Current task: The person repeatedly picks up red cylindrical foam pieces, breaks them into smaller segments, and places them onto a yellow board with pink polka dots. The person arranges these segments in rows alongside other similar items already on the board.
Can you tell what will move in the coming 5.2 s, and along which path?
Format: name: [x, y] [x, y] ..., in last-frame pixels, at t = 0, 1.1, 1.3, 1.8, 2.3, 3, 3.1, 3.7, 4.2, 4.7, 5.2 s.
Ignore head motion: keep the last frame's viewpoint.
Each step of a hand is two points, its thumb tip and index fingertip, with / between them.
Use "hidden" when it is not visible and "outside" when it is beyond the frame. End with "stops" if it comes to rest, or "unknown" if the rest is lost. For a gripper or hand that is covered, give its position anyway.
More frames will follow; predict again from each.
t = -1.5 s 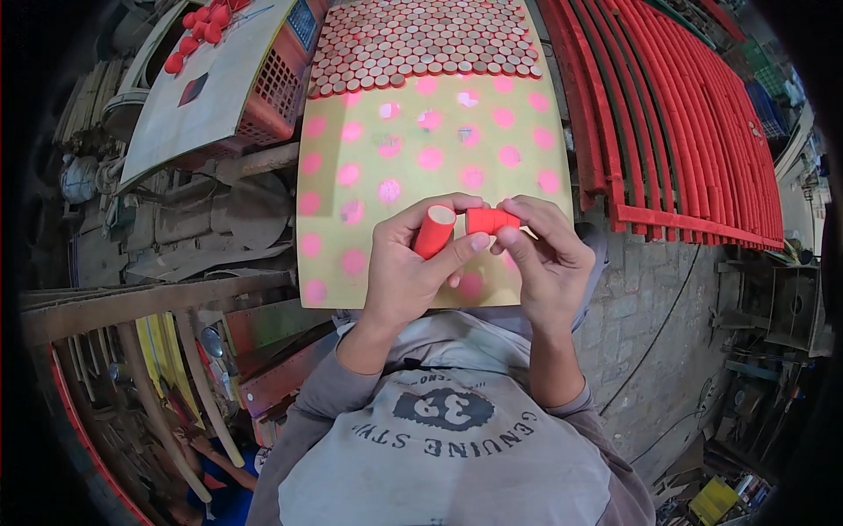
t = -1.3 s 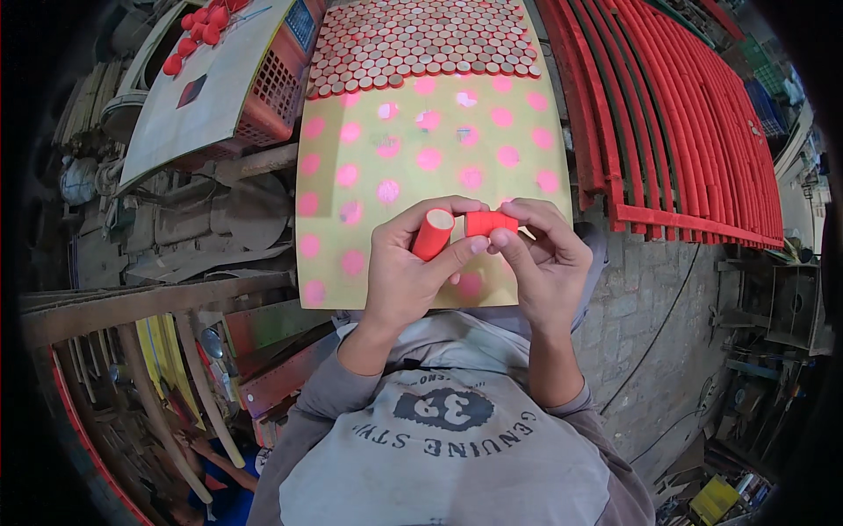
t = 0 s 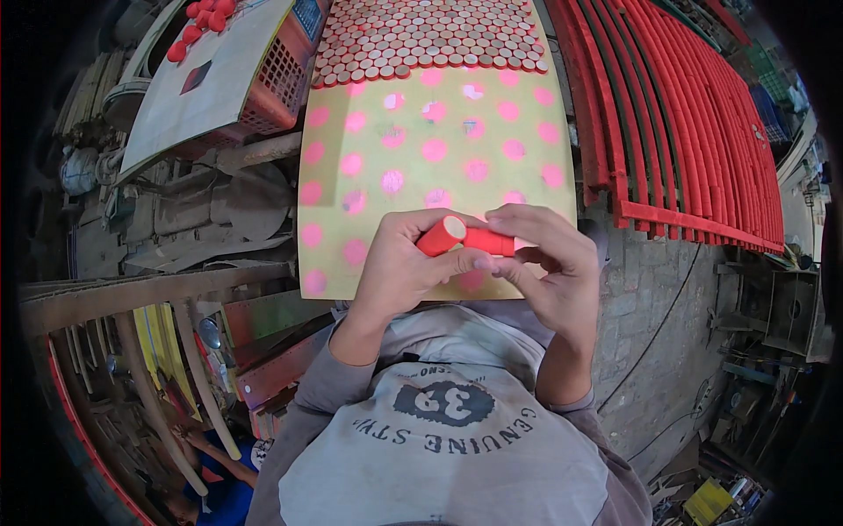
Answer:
long red foam cylinder: [441, 237] [350, 226] [360, 228] [352, 231] [332, 235] [310, 242] [311, 246] [314, 245] [317, 245] stops
short red foam cylinder: [487, 242] [381, 224] [386, 228] [385, 234] [352, 216] [330, 224] [329, 229] [333, 230] [336, 230] stops
red foam disc: hidden hidden hidden hidden [443, 83] [455, 77] [451, 75] [449, 71] [448, 70] [461, 78] [461, 75]
left hand: [491, 257]/[484, 230] [377, 229]/[388, 236] [388, 229]/[398, 235] [376, 236]/[391, 239] [354, 218]/[366, 205] [333, 228]/[341, 212] [332, 232]/[342, 217] unknown
right hand: [488, 259]/[492, 227] [389, 241]/[372, 214] [399, 246]/[378, 219] [394, 247]/[376, 223] [438, 94]/[445, 90] [452, 82]/[458, 68] [449, 82]/[454, 69] [449, 67]/[454, 66] [447, 75]/[455, 65] [463, 84]/[473, 71] [466, 77]/[472, 64]

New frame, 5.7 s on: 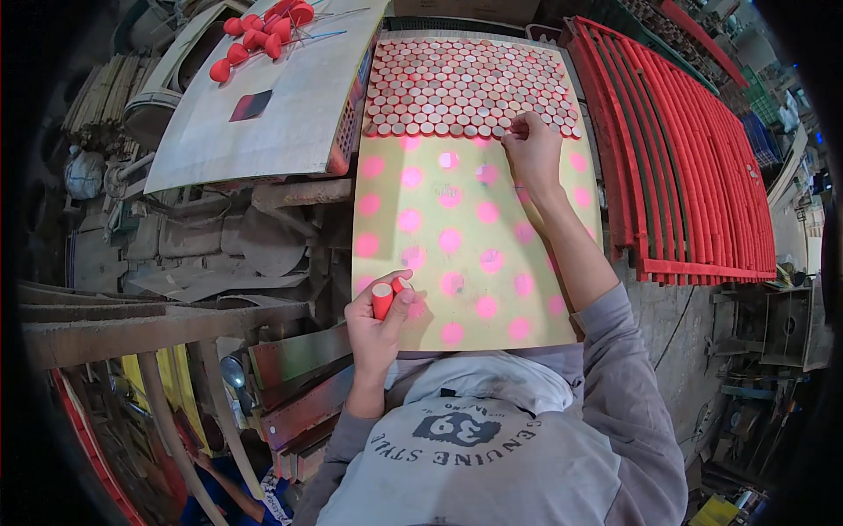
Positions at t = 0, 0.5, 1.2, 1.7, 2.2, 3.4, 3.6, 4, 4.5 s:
long red foam cylinder: [382, 300] [380, 301] [382, 300] [383, 299] [382, 301] [429, 280] [418, 291] [398, 294] [399, 293]
short red foam cylinder: [400, 285] [399, 286] [401, 285] [402, 284] [401, 285] [494, 204] [528, 144] [516, 138] [523, 135]
red foam disc: [501, 133] [486, 132] [473, 131] [483, 131] [483, 131] hidden hidden hidden hidden
right hand: [506, 137]/[512, 126] [488, 139]/[495, 134] [474, 140]/[486, 130] [488, 141]/[500, 128] [498, 141]/[509, 127] [494, 219]/[491, 198] [514, 152]/[522, 140] [514, 148]/[524, 141] [516, 142]/[523, 131]

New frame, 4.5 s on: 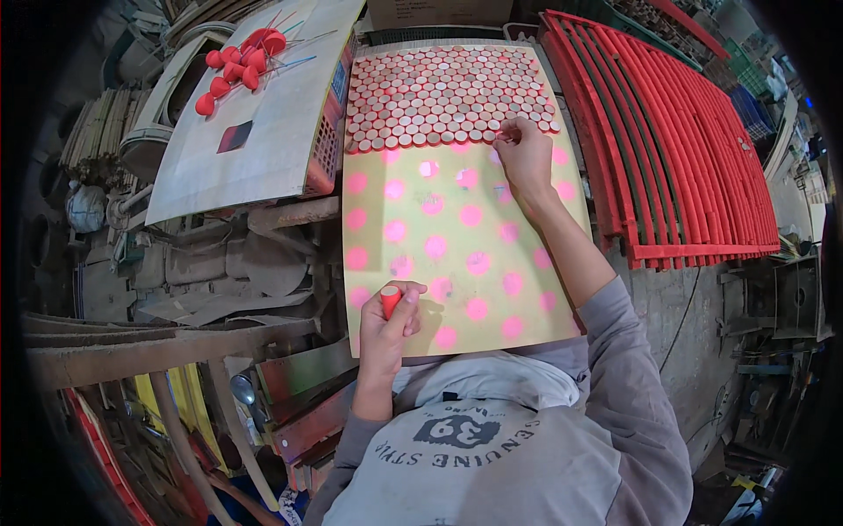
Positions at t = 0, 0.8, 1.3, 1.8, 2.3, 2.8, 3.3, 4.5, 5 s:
long red foam cylinder: [390, 301] [435, 280] [479, 263] [493, 265] [501, 267] [506, 267] [514, 277] [511, 278] [502, 270]
left hand: [412, 290]/[421, 292] [437, 291]/[440, 264] [492, 276]/[488, 243] [504, 278]/[502, 245] [512, 278]/[513, 250] [520, 280]/[518, 246] [521, 291]/[521, 255] [519, 290]/[528, 265] [514, 280]/[515, 258]
right hand: [497, 143]/[503, 131] [473, 213]/[465, 192] [507, 282]/[505, 248] [524, 277]/[522, 247] [531, 281]/[529, 249] [538, 285]/[537, 250] [537, 287]/[539, 261] [533, 297]/[536, 264] [526, 283]/[529, 258]

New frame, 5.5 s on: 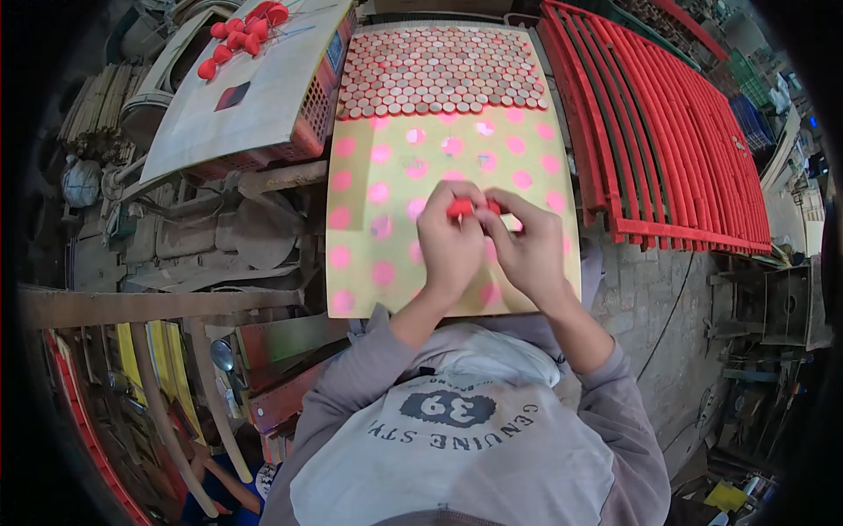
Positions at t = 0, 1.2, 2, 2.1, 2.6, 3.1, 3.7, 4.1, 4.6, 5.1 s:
long red foam cylinder: [464, 209] [404, 198] [434, 224] [428, 227] [437, 215] [436, 204] [419, 202] [403, 193] stops
red foam disc: hidden [442, 196] [460, 220] [459, 225] [461, 204] [461, 204] [461, 204] [486, 161] [511, 112] [512, 113]
red foam disc: hidden [469, 229] [476, 207] [477, 202] [477, 202] [477, 202] [475, 203] [497, 161] [519, 118] [520, 113]
red foam disc: hidden [484, 208] [487, 203] [496, 197] [515, 121] [502, 112] [487, 109] stops
left hand: [466, 212]/[474, 201] [430, 195]/[419, 184] [453, 230]/[438, 218] [450, 234]/[434, 223] [459, 220]/[440, 217] [459, 216]/[442, 208] [441, 212]/[425, 206] [427, 203]/[411, 199] stops
right hand: [482, 216]/[484, 196] [486, 217]/[486, 202] [484, 208]/[483, 194] [494, 200]/[493, 187] [512, 124]/[518, 114] [496, 116]/[501, 105] [476, 195]/[478, 169] [493, 170]/[488, 160] [513, 122]/[518, 109] [507, 120]/[517, 104]

